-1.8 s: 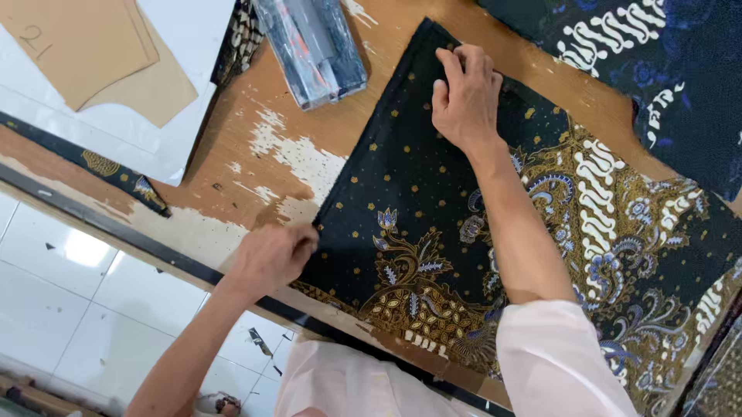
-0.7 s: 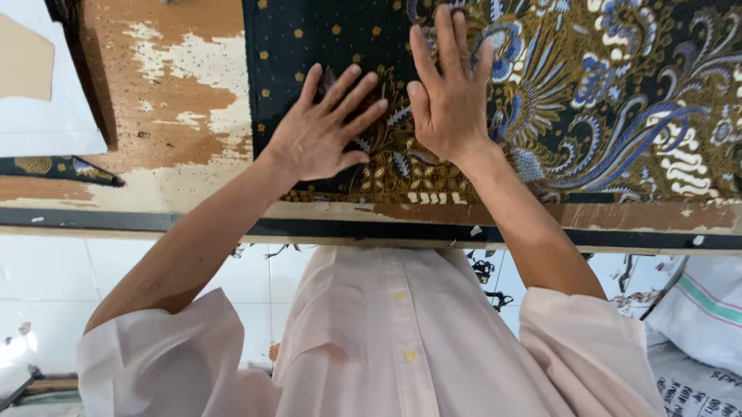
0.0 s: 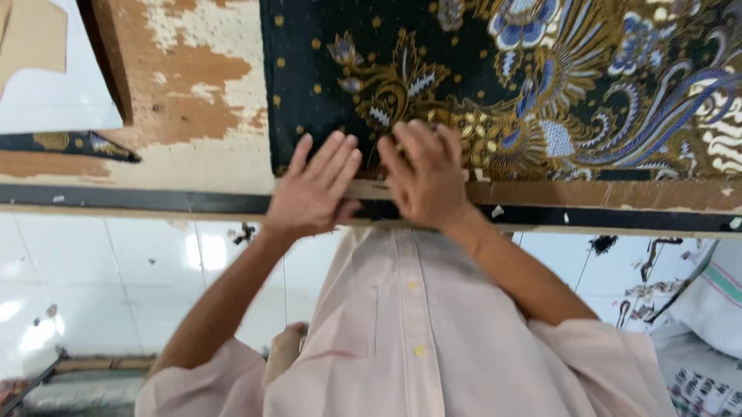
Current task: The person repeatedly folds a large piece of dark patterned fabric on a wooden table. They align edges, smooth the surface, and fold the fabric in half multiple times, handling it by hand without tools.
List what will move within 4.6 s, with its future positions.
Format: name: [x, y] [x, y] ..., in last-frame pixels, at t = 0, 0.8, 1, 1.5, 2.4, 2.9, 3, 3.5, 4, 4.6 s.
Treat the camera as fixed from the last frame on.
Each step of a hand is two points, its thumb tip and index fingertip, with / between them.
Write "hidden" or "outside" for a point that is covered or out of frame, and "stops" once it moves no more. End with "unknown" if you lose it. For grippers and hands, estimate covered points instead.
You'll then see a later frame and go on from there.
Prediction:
dark batik fabric piece with gold and blue pattern: [545, 52] [597, 60] [618, 54] [664, 22] outside outside outside [731, 2] outside outside
left hand: [354, 198]/[354, 151] [535, 176]/[548, 158] [549, 166]/[553, 159] [624, 110]/[642, 53] outside outside outside outside outside outside
right hand: [393, 173]/[387, 140] [643, 152]/[642, 149] [623, 172]/[632, 164] [699, 61]/[706, 32] outside outside outside outside outside outside

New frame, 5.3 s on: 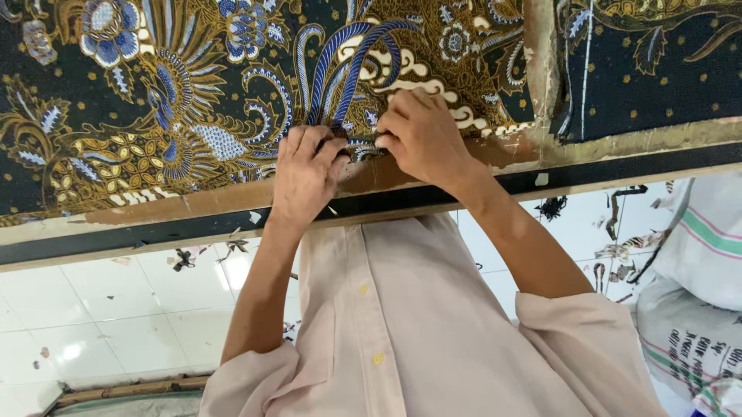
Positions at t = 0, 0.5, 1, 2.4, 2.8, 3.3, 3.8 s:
dark batik fabric piece with gold and blue pattern: [209, 58] [218, 76] [220, 75] [227, 80] [230, 77] stops
left hand: [344, 157]/[343, 139] [335, 160]/[339, 142] [333, 168]/[339, 146] [337, 154]/[336, 145] [337, 163]/[342, 150] [339, 164]/[342, 151] [331, 151]/[337, 131]
right hand: [380, 137]/[388, 131] [391, 149]/[391, 137] [401, 147]/[394, 139] [389, 151]/[397, 141] [398, 149]/[398, 146] [399, 149]/[400, 145] [404, 142]/[397, 134]

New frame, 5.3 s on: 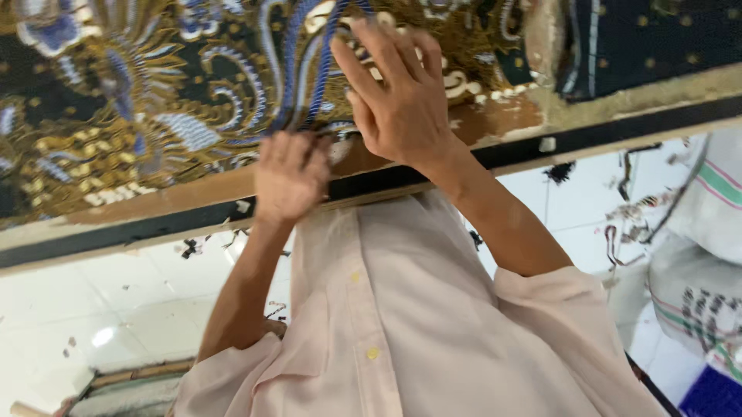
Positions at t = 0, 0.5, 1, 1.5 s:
dark batik fabric piece with gold and blue pattern: [185, 56] [163, 51] [126, 24] outside
left hand: [323, 155]/[325, 144] [159, 173]/[121, 146] [180, 135]/[130, 88] [85, 79]/[31, 21]
right hand: [364, 91]/[345, 51] [263, 107]/[237, 54] [221, 111]/[195, 56] [237, 44]/outside

